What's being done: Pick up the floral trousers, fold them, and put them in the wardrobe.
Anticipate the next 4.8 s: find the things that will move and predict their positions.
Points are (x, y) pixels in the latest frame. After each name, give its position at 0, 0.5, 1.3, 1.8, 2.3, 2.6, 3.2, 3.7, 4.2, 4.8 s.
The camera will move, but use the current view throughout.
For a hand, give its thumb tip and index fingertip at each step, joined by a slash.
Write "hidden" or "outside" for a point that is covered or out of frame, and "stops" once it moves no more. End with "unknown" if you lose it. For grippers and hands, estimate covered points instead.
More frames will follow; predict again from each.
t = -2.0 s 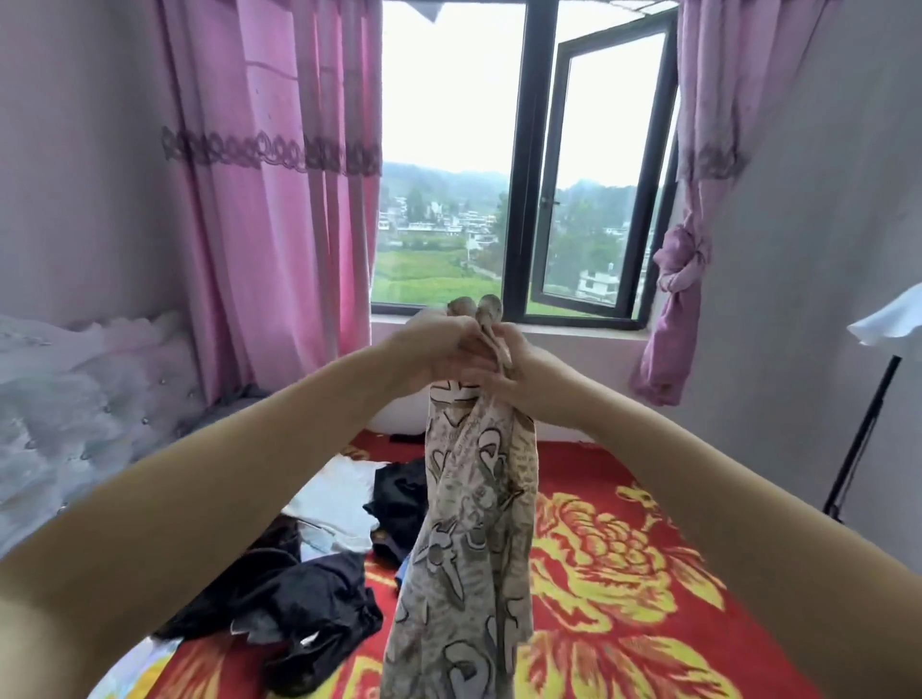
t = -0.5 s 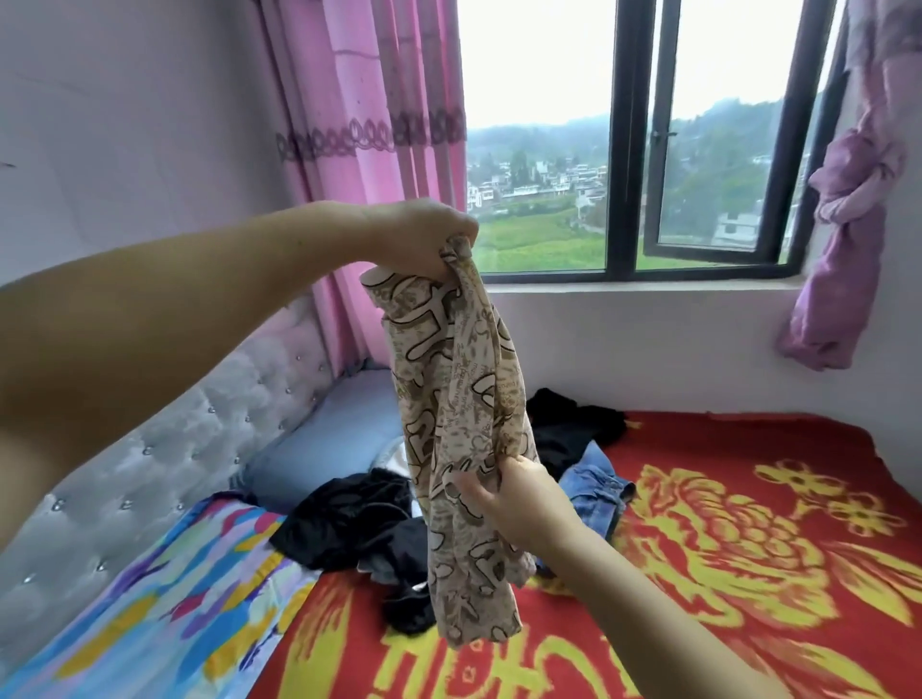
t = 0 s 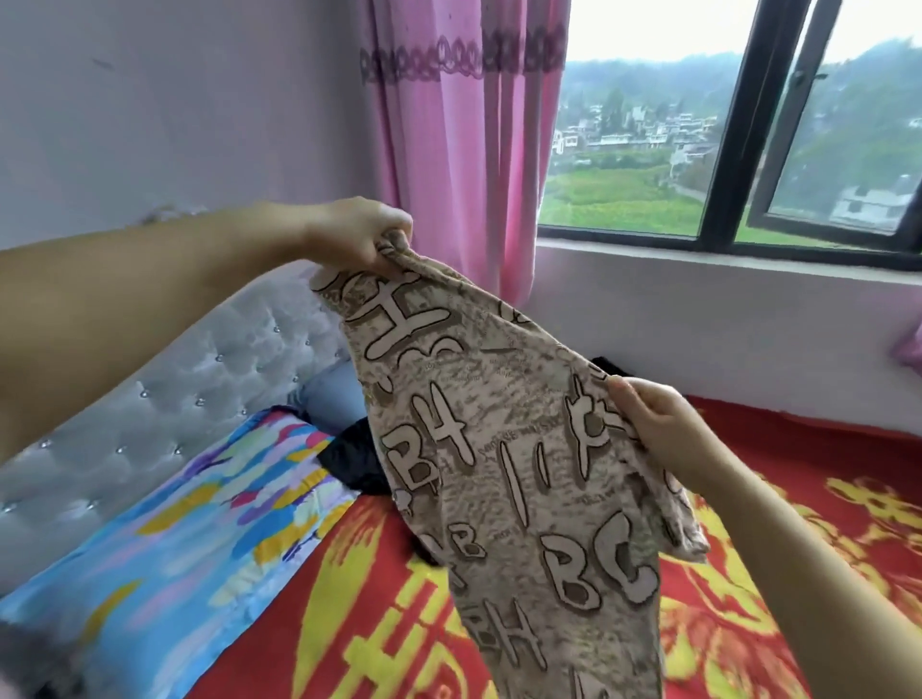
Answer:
beige letter-print garment: (511, 468) (384, 432) (312, 388) (357, 416) (359, 405) (395, 403) (357, 390) (426, 424) (461, 407) (391, 643)
left hand: (404, 283)/(403, 260) (319, 236)/(319, 222) (295, 220)/(303, 213) (319, 237)/(326, 230) (257, 253)/(269, 238) (297, 232)/(305, 224) (298, 233)/(303, 228) (363, 281)/(372, 272) (354, 328)/(354, 322) outside/(244, 690)
right hand: (601, 380)/(588, 406) (456, 417)/(476, 442) (280, 332)/(291, 323) (428, 415)/(436, 440) (442, 366)/(465, 388) (430, 388)/(464, 430) (451, 377)/(485, 414) (555, 419)/(559, 424) (549, 422)/(565, 431) outside

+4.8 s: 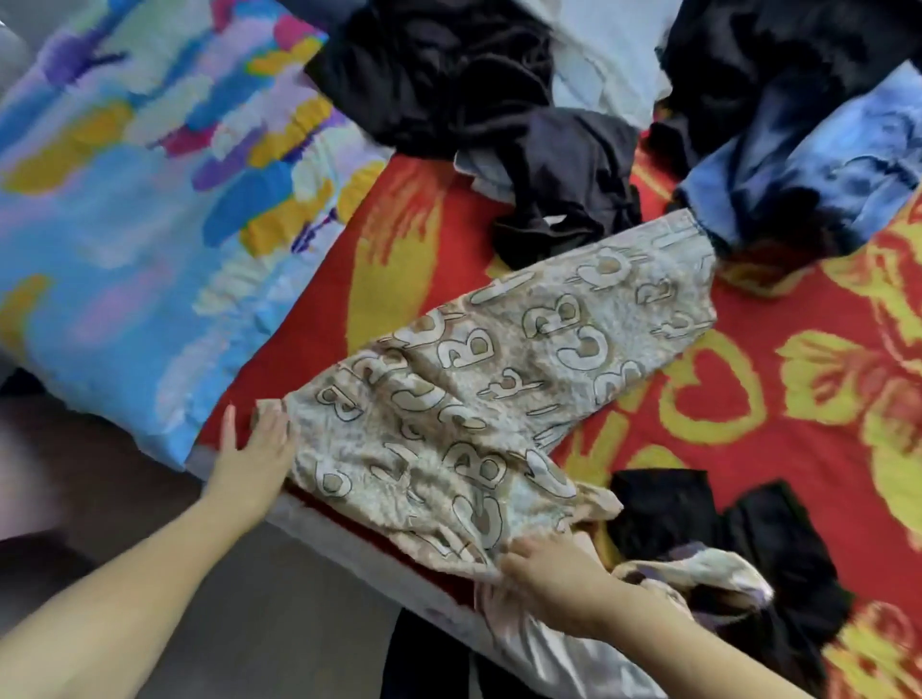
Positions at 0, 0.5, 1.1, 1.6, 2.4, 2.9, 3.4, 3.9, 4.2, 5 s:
beige letter-print garment: (490, 382) (469, 364) (496, 360) (542, 330) (569, 329) (547, 351) (552, 342) (553, 355) (556, 367) (563, 358)
left hand: (271, 453)/(290, 417) (427, 466)/(414, 487) (287, 439)/(235, 441) (458, 380)/(461, 359) (411, 366)/(424, 369) (485, 347)/(480, 350) (472, 434)/(529, 374) (471, 389)/(514, 395) (538, 296)/(538, 281) (502, 407)/(553, 360)
right hand: (535, 610)/(523, 589) (480, 386)/(481, 385) (412, 435)/(418, 394) (460, 376)/(475, 344) (455, 439)/(453, 381) (564, 412)/(553, 396) (500, 465)/(538, 390) (569, 441)/(540, 427) (635, 365)/(628, 362) (547, 421)/(579, 361)

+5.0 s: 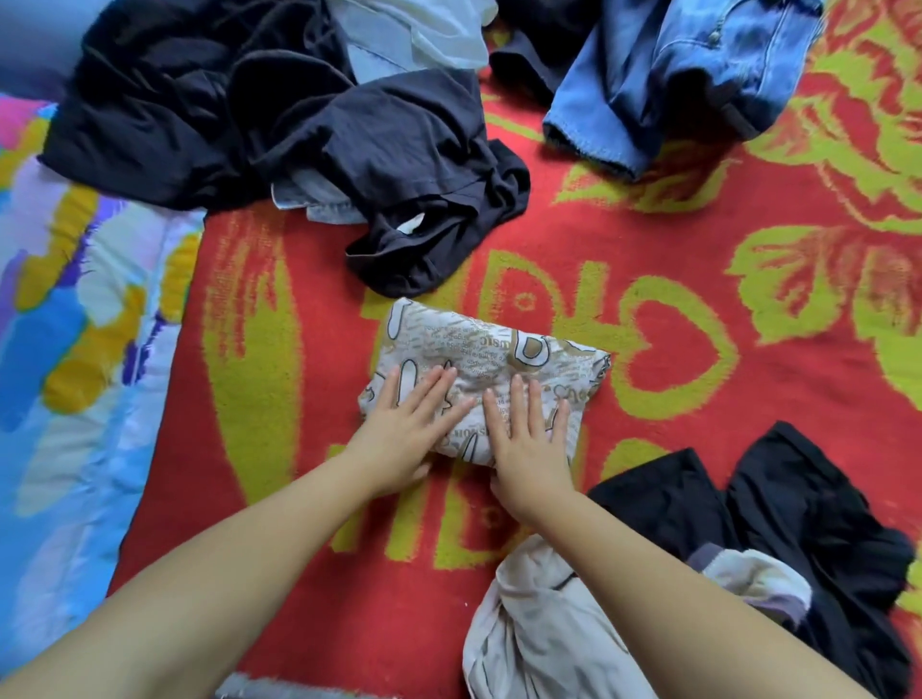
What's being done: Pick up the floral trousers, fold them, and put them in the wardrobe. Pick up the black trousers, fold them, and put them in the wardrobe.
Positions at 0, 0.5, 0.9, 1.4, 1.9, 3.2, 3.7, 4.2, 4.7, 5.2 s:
beige letter-print garment: (483, 382) (478, 329) outside hidden hidden outside outside outside outside hidden
left hand: (436, 463)/(470, 390) (418, 352)/(464, 286) outside unknown
right hand: (493, 458)/(498, 384) (535, 373)/(488, 299) (323, 642)/outside unknown

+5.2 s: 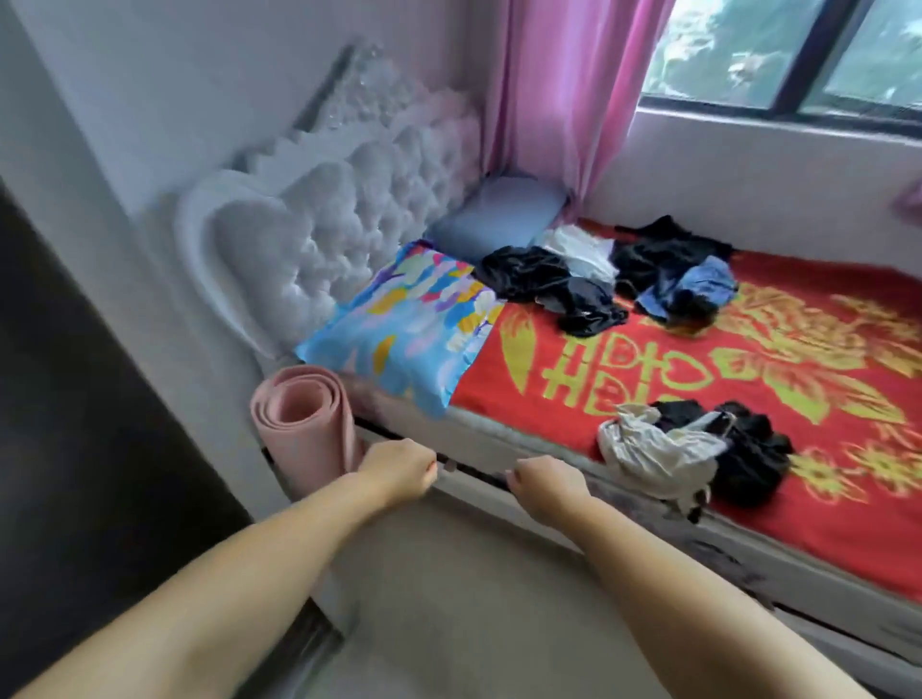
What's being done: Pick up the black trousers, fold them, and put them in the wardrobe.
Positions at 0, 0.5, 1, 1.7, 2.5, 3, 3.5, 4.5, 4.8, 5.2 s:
black short-sleeved garment: (742, 450) (742, 450) (742, 450) (740, 441) (798, 362) outside outside (908, 200) (895, 217) outside
left hand: (437, 461)/(426, 467) (665, 419)/(650, 429) (695, 361)/(679, 365) (767, 437)/(766, 432) (809, 298)/(806, 296) outside outside outside outside outside/(910, 119)
right hand: (512, 470)/(518, 484) (771, 462)/(789, 483) (787, 405)/(795, 417) (788, 448)/(789, 451) (867, 295)/(856, 308) outside outside outside outside outside

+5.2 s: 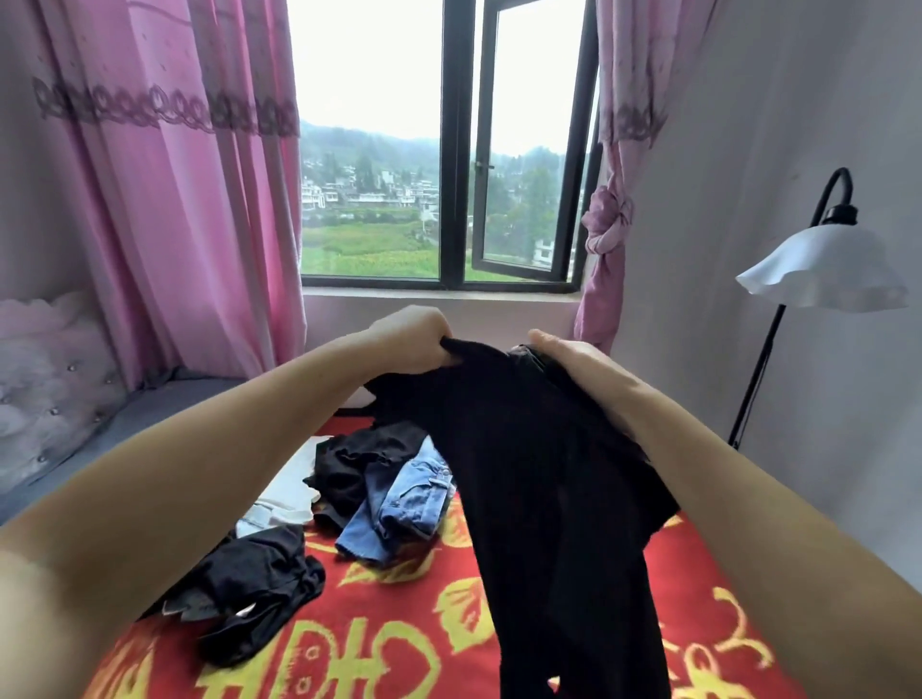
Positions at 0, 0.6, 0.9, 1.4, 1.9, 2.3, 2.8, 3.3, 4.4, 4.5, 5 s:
black short-sleeved garment: (555, 504) (546, 415) (533, 508) (476, 468) (548, 519) (506, 550) (505, 521) (508, 511) (500, 530) (500, 517) (508, 507)
left hand: (456, 357)/(436, 367) (450, 430)/(461, 432) (447, 381)/(456, 388) (489, 415)/(489, 382) (495, 383)/(513, 350) (542, 399)/(552, 367) (438, 370)/(448, 370) (421, 327)/(416, 345) (488, 343)/(507, 354) (492, 346)/(507, 337) (584, 343)/(575, 348)
right hand: (522, 349)/(511, 373) (616, 257)/(606, 249) (659, 390)/(698, 361) (567, 312)/(548, 311) (651, 480)/(595, 439) (532, 379)/(523, 395) (593, 403)/(585, 406) (616, 364)/(605, 385) (481, 364)/(477, 359) (514, 375)/(494, 347) (588, 434)/(575, 442)

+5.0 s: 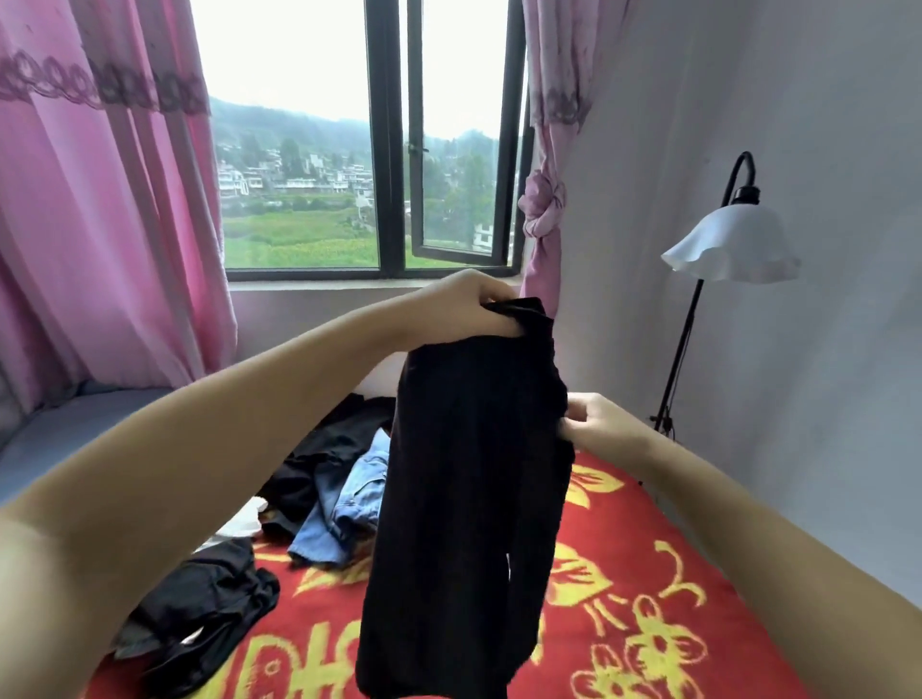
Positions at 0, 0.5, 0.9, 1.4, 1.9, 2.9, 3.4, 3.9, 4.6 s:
black short-sleeved garment: (464, 497) (459, 485) (447, 475) (501, 508) (511, 488) (538, 683) (544, 678) (554, 679) (535, 659)
left hand: (528, 327)/(519, 333) (484, 310)/(484, 322) (498, 310)/(497, 316) (468, 331)/(478, 339) (459, 358)/(474, 357) outside outside outside (570, 630)/(561, 612)
right hand: (537, 416)/(525, 425) (556, 414)/(553, 391) (492, 441)/(494, 457) (575, 430)/(579, 434) (629, 447)/(633, 456) outside (630, 696)/outside outside (569, 556)/(565, 546)

